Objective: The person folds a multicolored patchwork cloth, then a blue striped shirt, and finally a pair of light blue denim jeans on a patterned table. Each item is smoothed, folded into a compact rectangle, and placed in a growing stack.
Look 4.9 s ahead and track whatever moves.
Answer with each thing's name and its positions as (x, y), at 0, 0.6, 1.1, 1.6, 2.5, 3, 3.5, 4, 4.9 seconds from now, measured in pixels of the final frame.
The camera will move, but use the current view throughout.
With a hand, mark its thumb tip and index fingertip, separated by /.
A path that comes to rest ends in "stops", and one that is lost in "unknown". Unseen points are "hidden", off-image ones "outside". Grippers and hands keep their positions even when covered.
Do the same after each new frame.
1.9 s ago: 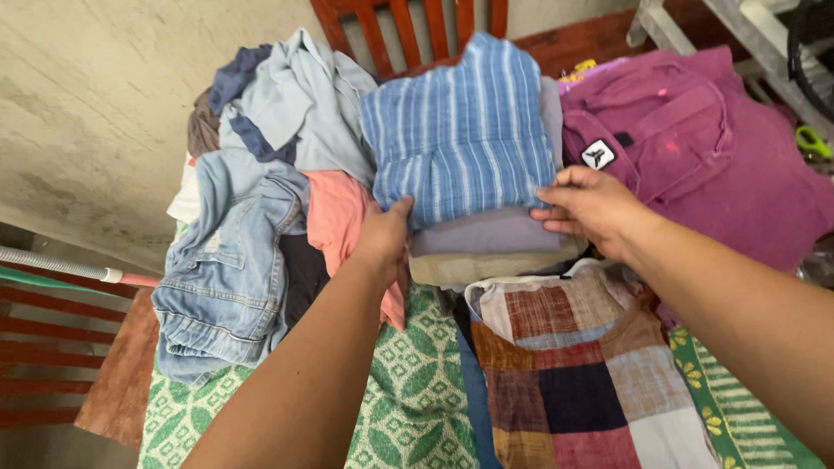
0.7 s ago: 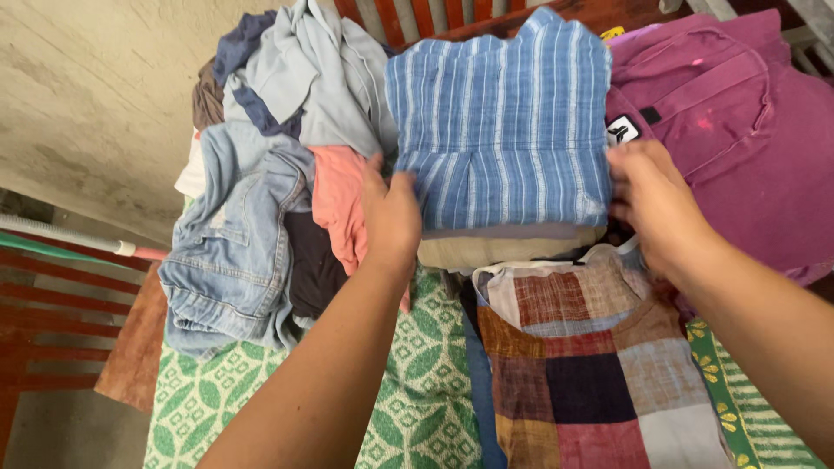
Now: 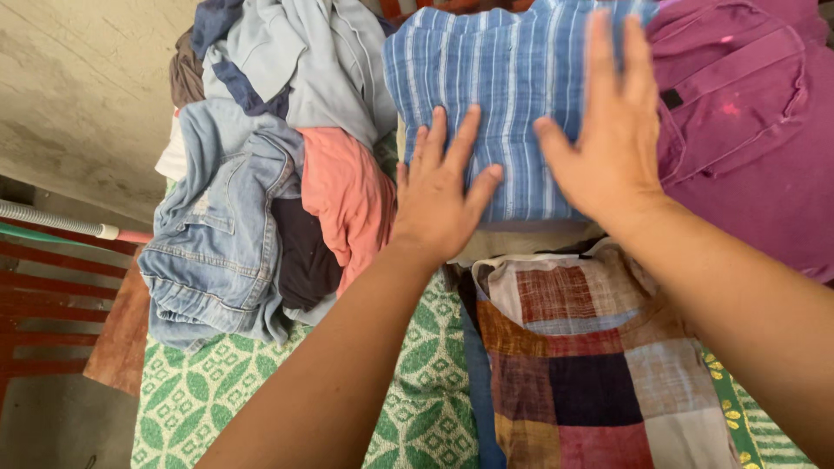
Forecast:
blue striped shirt: (519, 111) (300, 362) stops
light blue denim jeans: (222, 224) (222, 224) (222, 224) (193, 242) (272, 317) (272, 356) (297, 365) (277, 382) (285, 369)
left hand: (491, 174)/(464, 111) (352, 293)/(326, 244) (273, 326)/(245, 281) (239, 319)/(221, 300) (177, 391)/(191, 370) (262, 380)/(251, 354) (260, 457)/(286, 425) outside/(295, 465) (212, 364)/(258, 360)
right hand: (542, 137)/(600, 39) (487, 277)/(486, 205) (478, 364)/(484, 298) (377, 444)/(382, 381) (354, 425)/(369, 395) outside/(393, 433) (428, 453)/(450, 381) outside/(298, 458) outside/(328, 466)

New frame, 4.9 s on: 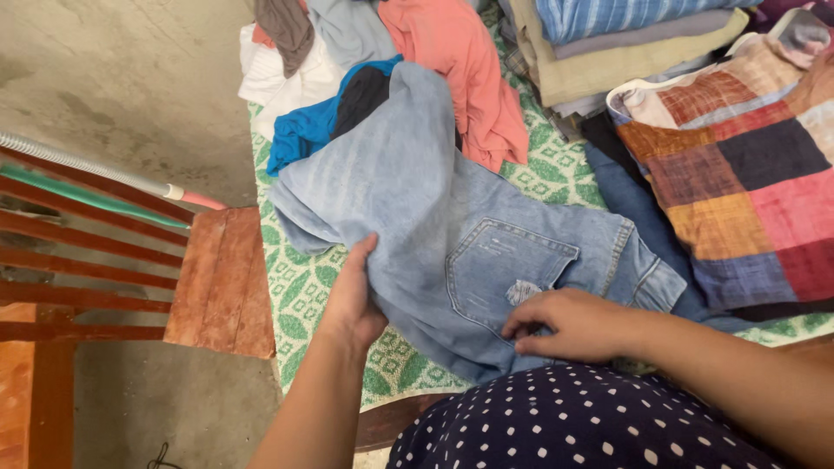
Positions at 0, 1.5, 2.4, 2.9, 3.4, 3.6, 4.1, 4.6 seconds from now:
light blue denim jeans: (450, 228) (506, 228) (469, 238) (501, 215) (431, 214) (491, 233) (479, 235) (462, 237)
left hand: (376, 234)/(399, 248) (427, 280)/(419, 259) (369, 330)/(345, 305) (330, 293)/(263, 303) (86, 306)/(111, 264) (259, 375)/(260, 361) (302, 315)/(283, 298) (321, 236)/(309, 225)
right hand: (521, 344)/(504, 327) (537, 154)/(514, 125) (620, 128)/(611, 131) (691, 71)/(653, 80) (726, 26)/(690, 35) (703, 57)/(691, 60) (577, 228)/(616, 191) (571, 259)/(608, 209)

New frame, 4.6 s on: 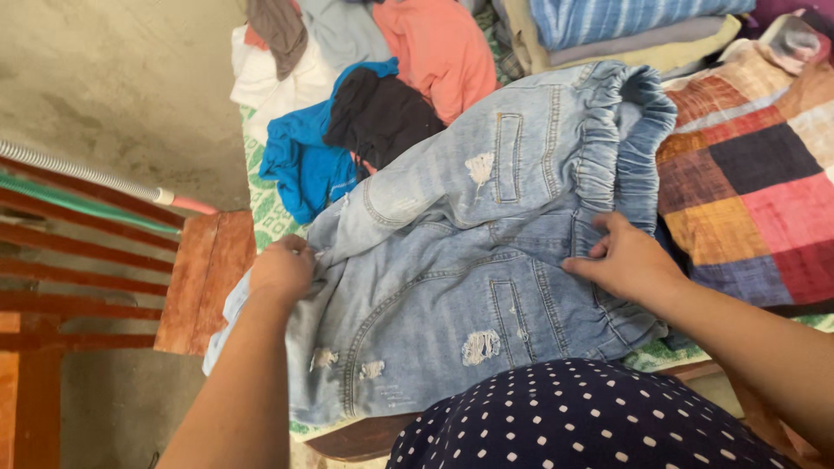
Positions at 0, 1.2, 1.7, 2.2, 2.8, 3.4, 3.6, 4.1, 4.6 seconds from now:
light blue denim jeans: (456, 248) (465, 243) (497, 210) (475, 232) (470, 225) (479, 250) (478, 246) (469, 252) (471, 258)
left hand: (313, 250)/(301, 239) (340, 301)/(288, 280) (385, 282)/(362, 258) (299, 356)/(270, 372) (199, 352)/(202, 333) (295, 417)/(333, 413) (283, 394)/(309, 384) (271, 408)/(266, 407) (279, 250)/(270, 236)
right hand: (567, 268)/(602, 216) (663, 155)/(658, 157) (676, 107)/(631, 109) (676, 230)/(645, 214) (735, 163)/(698, 161) (679, 299)/(703, 293) (677, 273)/(683, 281) (645, 272)/(659, 240) (557, 147)/(589, 137)

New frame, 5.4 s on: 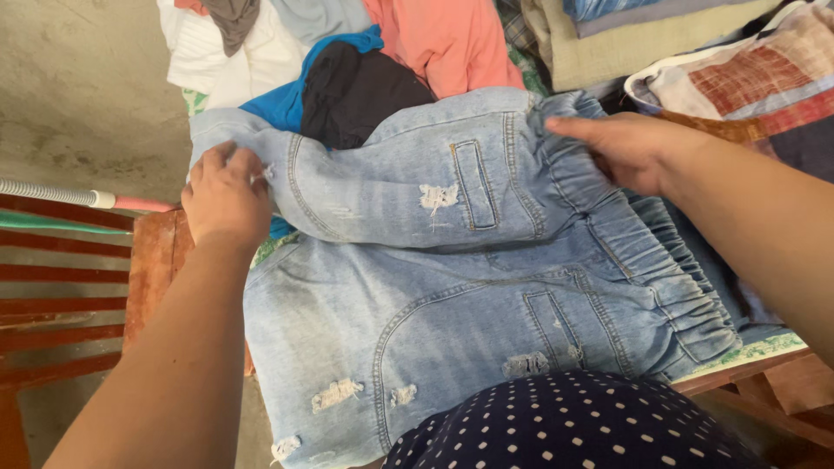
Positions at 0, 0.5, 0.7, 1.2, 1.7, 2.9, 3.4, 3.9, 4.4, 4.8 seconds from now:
light blue denim jeans: (463, 267) (474, 252) (486, 274) (485, 245) (324, 204) (516, 303) (509, 290) (498, 339) (498, 329) (492, 325)
left hand: (264, 183)/(259, 167) (226, 269)/(217, 257) (293, 230)/(307, 168) (233, 231)/(205, 211) outside (317, 401)/(310, 372) (303, 336)/(295, 315) outside (308, 393)/(309, 348) outside/(128, 463)
right hand: (551, 128)/(548, 142) (691, 112)/(655, 79) (726, 162)/(678, 150) (726, 67)/(673, 69) (735, 205)/(701, 142) (680, 271)/(719, 265) (559, 172)/(552, 164) (667, 260)/(646, 242) (631, 273)/(608, 245) (746, 196)/(709, 193)

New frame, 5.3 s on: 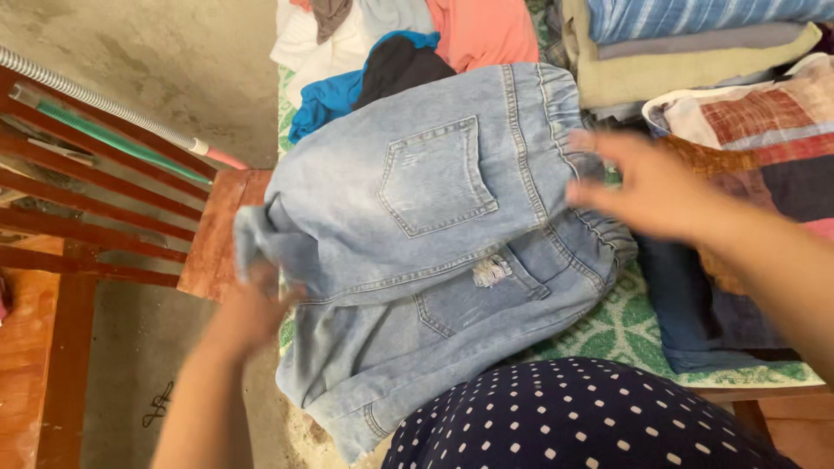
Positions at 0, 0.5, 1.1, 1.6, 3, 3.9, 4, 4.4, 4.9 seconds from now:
light blue denim jeans: (437, 248) (445, 230) (478, 279) (455, 276) (425, 208) (465, 247) (469, 243) (462, 247) (415, 254)
left hand: (307, 288)/(279, 263) (394, 400)/(380, 370) outside/(361, 465) (275, 451)/(267, 423) (319, 313)/(293, 312) (342, 345)/(327, 324) (336, 340)/(312, 321) (245, 318)/(262, 300) (186, 283)/(150, 268)
right hand: (574, 200)/(575, 137) (629, 268)/(583, 228) (718, 354)/(679, 341) (654, 285)/(615, 283) (585, 214)/(576, 203) (685, 246)/(685, 208) (650, 225)/(661, 186) (593, 213)/(624, 181) (595, 205)/(630, 161)

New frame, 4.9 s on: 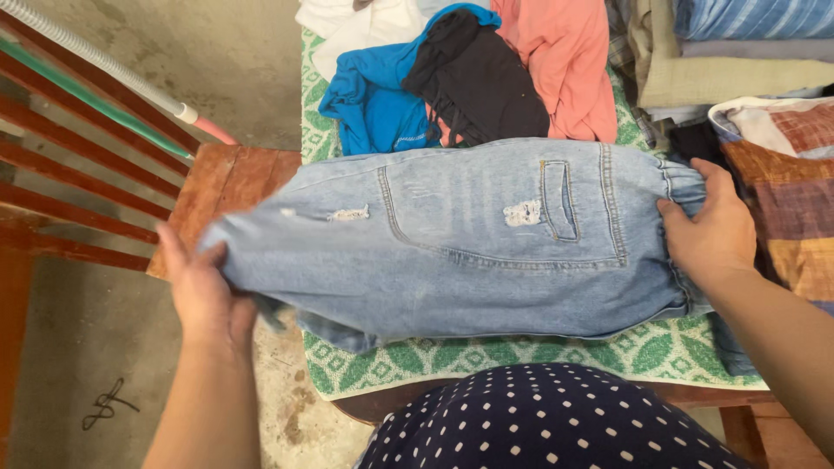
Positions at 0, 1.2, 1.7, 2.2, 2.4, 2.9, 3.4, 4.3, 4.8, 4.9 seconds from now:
light blue denim jeans: (469, 241) (487, 246) (578, 169) (577, 246) (610, 245) (625, 237) (640, 243) (631, 234) (601, 239) (581, 243)
left hand: (221, 252)/(171, 232) (254, 264)/(269, 253) (208, 213)/(214, 188) (314, 311)/(330, 297) (319, 311)/(335, 291) (362, 269)/(307, 270) (455, 186)/(447, 157) (534, 291)/(508, 249) (323, 289)/(302, 285) (292, 304)/(300, 315)
right hand: (663, 204)/(702, 164) (674, 261)/(692, 249) outside unknown

